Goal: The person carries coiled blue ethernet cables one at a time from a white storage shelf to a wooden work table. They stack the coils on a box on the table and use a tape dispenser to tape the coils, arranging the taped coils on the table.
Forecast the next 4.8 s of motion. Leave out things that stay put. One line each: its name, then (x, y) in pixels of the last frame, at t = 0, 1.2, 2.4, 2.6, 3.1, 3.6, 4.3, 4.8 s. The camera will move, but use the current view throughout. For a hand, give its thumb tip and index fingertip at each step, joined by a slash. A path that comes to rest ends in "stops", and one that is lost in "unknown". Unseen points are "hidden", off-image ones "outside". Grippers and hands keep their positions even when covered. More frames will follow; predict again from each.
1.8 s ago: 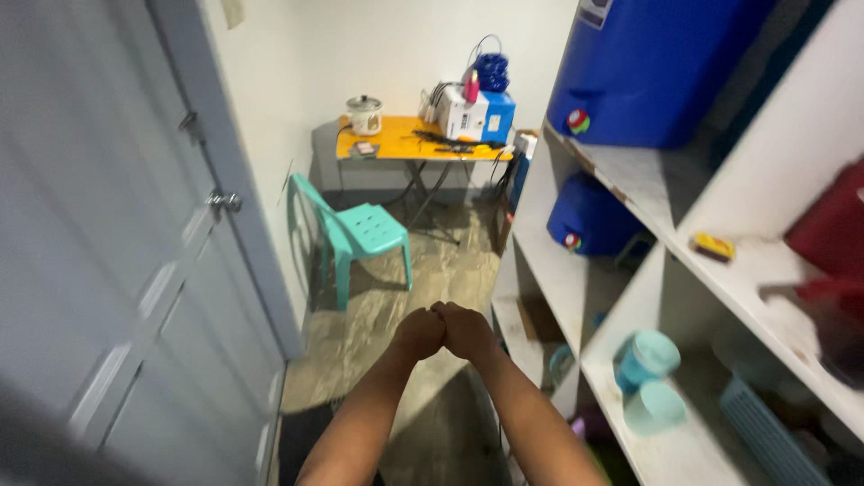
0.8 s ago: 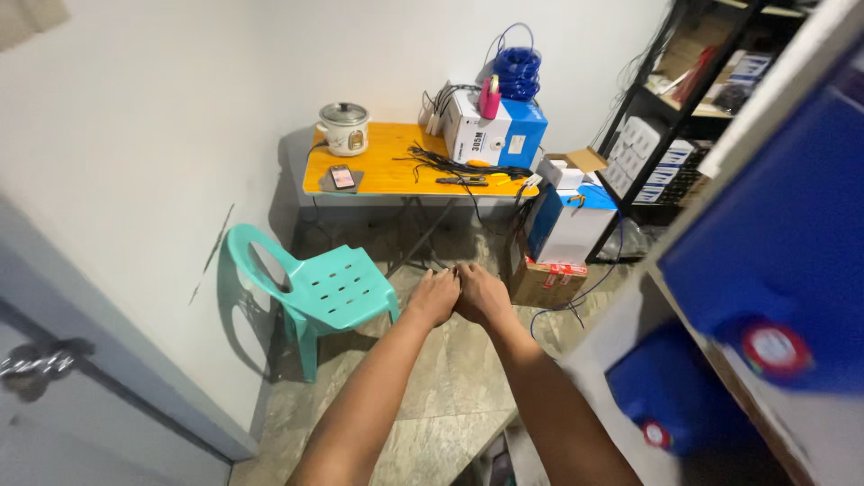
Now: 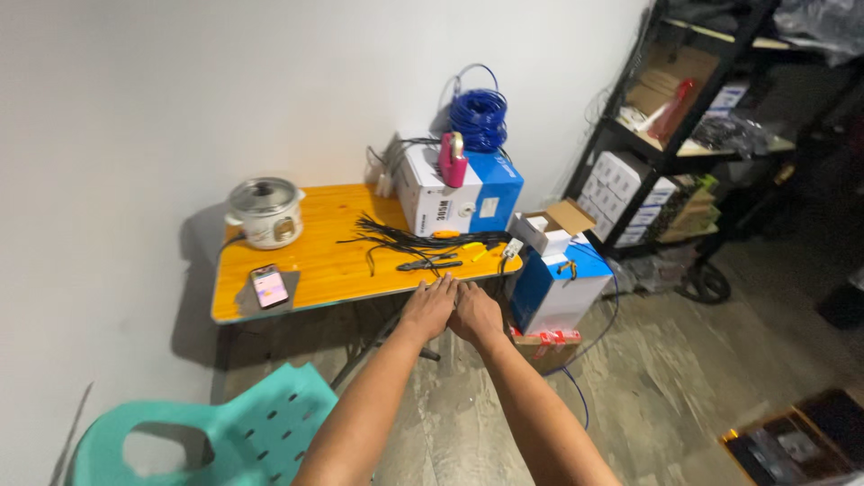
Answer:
coiled blue ethernet cable: (479, 105) (479, 105) (486, 94) (480, 57) (468, 91) (475, 99) (469, 122) (469, 123)
left hand: (443, 309)/(453, 280) (462, 167)/(462, 155) (453, 151)/(449, 150) (451, 118)/(449, 127) (457, 114)/(453, 116) (457, 109)/(454, 120) (455, 112)/(448, 112) (462, 110)/(447, 112)
right hand: (450, 310)/(457, 288) (483, 184)/(484, 178) (479, 114)/(484, 114) (491, 78)/(491, 76) (480, 95)/(486, 106) (489, 109)/(485, 110) (477, 118)/(480, 124) (484, 115)/(494, 116)

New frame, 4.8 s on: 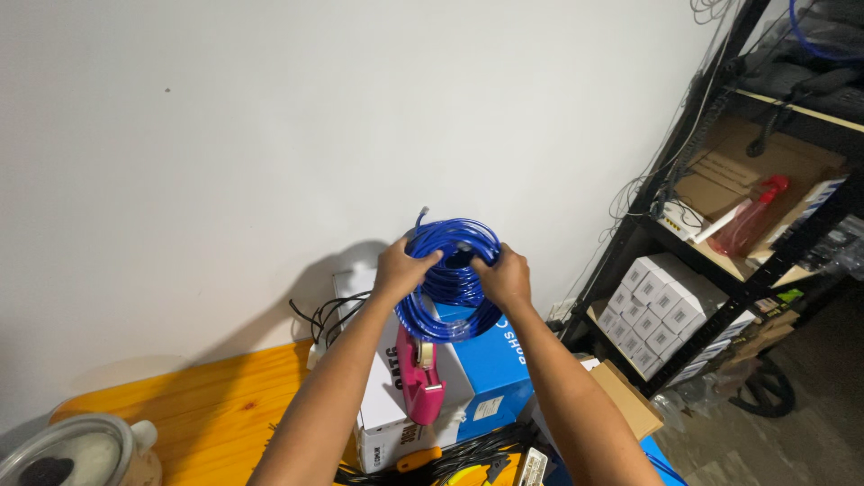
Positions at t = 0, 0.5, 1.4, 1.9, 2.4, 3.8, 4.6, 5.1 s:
coiled blue ethernet cable: (450, 282) (462, 280) (472, 283) (484, 248) (458, 274) (479, 301) (486, 350) (486, 351)
left hand: (437, 252)/(413, 248) (442, 260)/(437, 265) (450, 263)/(443, 266) (455, 213)/(463, 234) (448, 233)/(444, 243) (457, 282)/(452, 295) (398, 341)/(404, 301) (407, 371)/(395, 304)
right hand: (474, 260)/(489, 256) (483, 263)/(505, 254) (492, 272)/(497, 277) (508, 261)/(514, 244) (453, 337)/(462, 285) (500, 281)/(504, 292) (513, 330)/(526, 327) (446, 373)/(437, 363)

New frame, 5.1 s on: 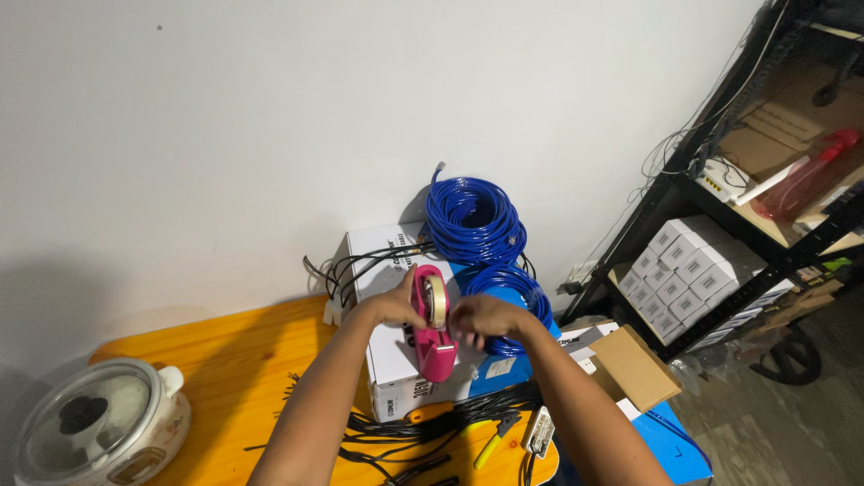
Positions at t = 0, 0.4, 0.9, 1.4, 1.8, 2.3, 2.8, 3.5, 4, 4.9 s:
pink tape dispenser: (433, 321) (434, 322) (434, 311) (423, 292) (563, 277) (741, 437) outside (733, 478) (727, 464) (685, 447)
pliers with yellow and black handles: hidden hidden (642, 473) (642, 473) (642, 473) (642, 473) (642, 473) (632, 479) (625, 476) (560, 397)
left hand: (422, 329)/(412, 262) (428, 324)/(417, 261) (427, 320)/(416, 262) (419, 301)/(408, 239) (543, 290)/(547, 212) (707, 449)/(733, 360) (690, 450)/(713, 418) outside (607, 466)/(607, 469) (540, 402)/(545, 405)
right hand: (461, 332)/(452, 322) (431, 363)/(447, 321) (420, 360)/(451, 316) (414, 341)/(442, 295) (522, 319)/(572, 289) (660, 457)/(709, 455) outside outside (649, 472)/outside (579, 401)/(571, 402)

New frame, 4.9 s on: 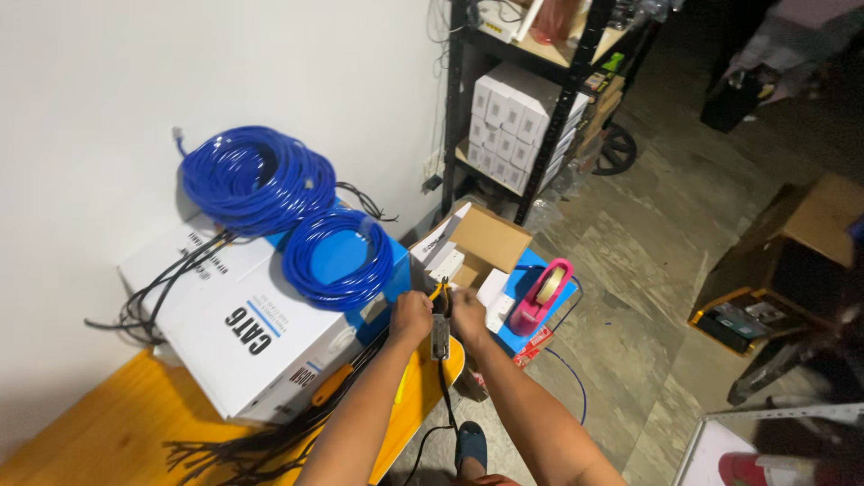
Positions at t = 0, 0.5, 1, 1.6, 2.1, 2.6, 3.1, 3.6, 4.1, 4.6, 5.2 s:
coiled blue ethernet cable: (246, 171) (246, 171) (246, 171) (246, 171) (251, 165) (217, 151) (204, 177) (296, 135) (344, 239) stops
coiled blue ethernet cable: hidden hidden hidden hidden hidden (218, 244) (218, 244) (242, 234) (232, 226) stops
pliers with yellow and black handles: (439, 293) (403, 335) hidden hidden hidden hidden hidden hidden hidden hidden hidden
left hand: (426, 307)/(432, 306) (391, 341)/(392, 337) (355, 275)/(348, 282) (301, 213)/(270, 175) (295, 199)/(275, 173) (257, 209)/(249, 174) (284, 238)/(243, 191) (301, 264)/(296, 226) (300, 223)/(285, 203) (338, 252)/(329, 232) (321, 241)/(296, 219)
right hand: (456, 287)/(452, 290) (390, 352)/(392, 354) (384, 322)/(383, 326) (300, 267)/(303, 239) (306, 247)/(306, 236) (319, 124)/(311, 143) (247, 160)/(244, 160) (359, 101)/(341, 115) (376, 207)/(392, 213) (375, 224)/(375, 184) (381, 234)/(377, 187)

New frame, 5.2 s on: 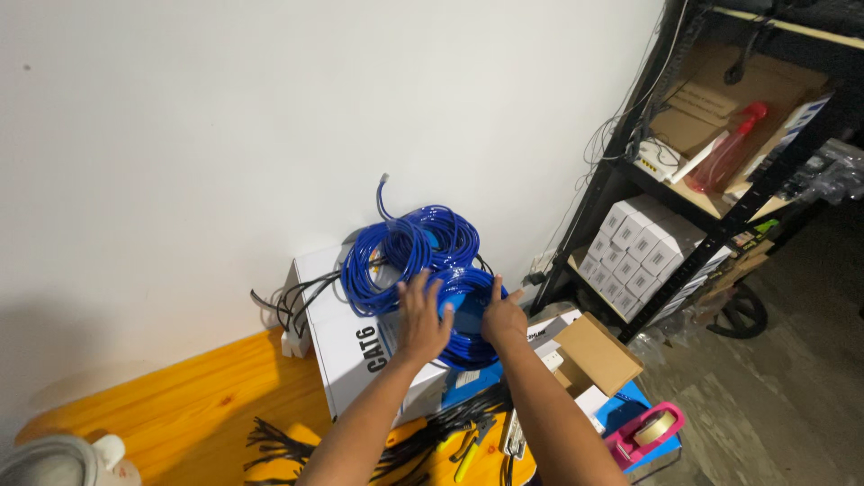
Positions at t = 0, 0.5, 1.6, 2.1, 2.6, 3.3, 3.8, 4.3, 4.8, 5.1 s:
coiled blue ethernet cable: (385, 267) (381, 260) (463, 305) (460, 312) (455, 315) (459, 322) (459, 322) (459, 322) hidden hidden
coiled blue ethernet cable: (436, 238) (436, 238) (436, 238) (436, 238) (433, 232) (434, 190) (484, 232) (470, 266) (484, 296) (491, 298)
left hand: (448, 305)/(434, 279) (401, 295)/(389, 266) (438, 270)/(414, 253) (441, 295)/(419, 274) (410, 259)/(418, 243) (427, 228)/(422, 208) (423, 257)/(438, 220) (442, 259)/(440, 218) (459, 271)/(475, 236) (474, 264)/(482, 232)
right hand: (493, 316)/(504, 273) (501, 263)/(509, 250) (491, 271)/(515, 261) (484, 285)/(502, 283) (486, 287)/(501, 281) (487, 280)/(506, 272) (509, 231)/(510, 234) (548, 228)/(512, 235) (521, 240)/(514, 244) (525, 233)/(519, 248)

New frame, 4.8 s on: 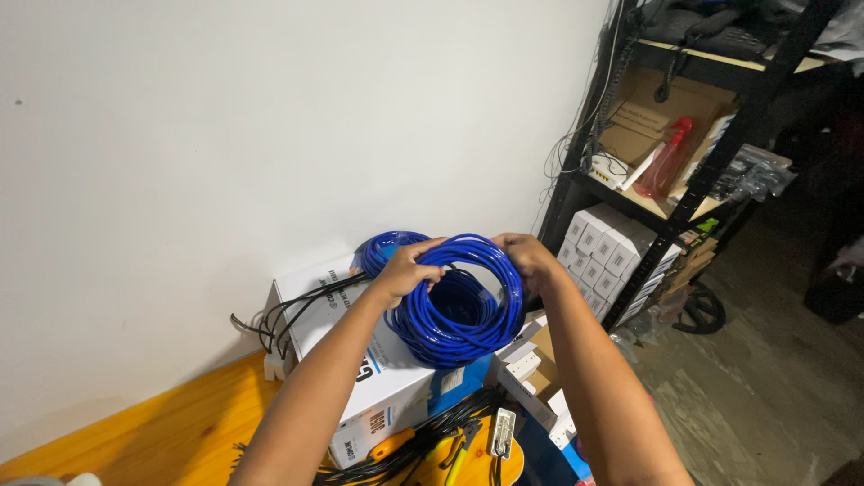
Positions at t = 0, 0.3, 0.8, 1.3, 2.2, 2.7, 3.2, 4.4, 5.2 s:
coiled blue ethernet cable: (462, 292) (467, 291) (457, 289) (461, 285) (445, 307) (439, 312) (437, 318) (441, 319) hidden
coiled blue ethernet cable: (390, 252) (390, 252) (390, 252) (390, 252) (390, 252) (390, 252) (390, 252) (448, 230) (446, 291)
left hand: (438, 276)/(450, 243) (451, 268)/(457, 239) (444, 265)/(443, 239) (447, 260)/(443, 260) (425, 291)/(416, 255) (426, 293)/(415, 267) (425, 280)/(417, 271) (400, 264)/(423, 256) (432, 275)/(410, 250)
right hand: (493, 245)/(487, 250) (496, 238)/(491, 253) (497, 212)/(476, 243) (457, 262)/(469, 237) (468, 274)/(466, 261) (441, 289)/(461, 262) (450, 312)/(462, 264) (513, 213)/(482, 222) (461, 296)/(481, 255)

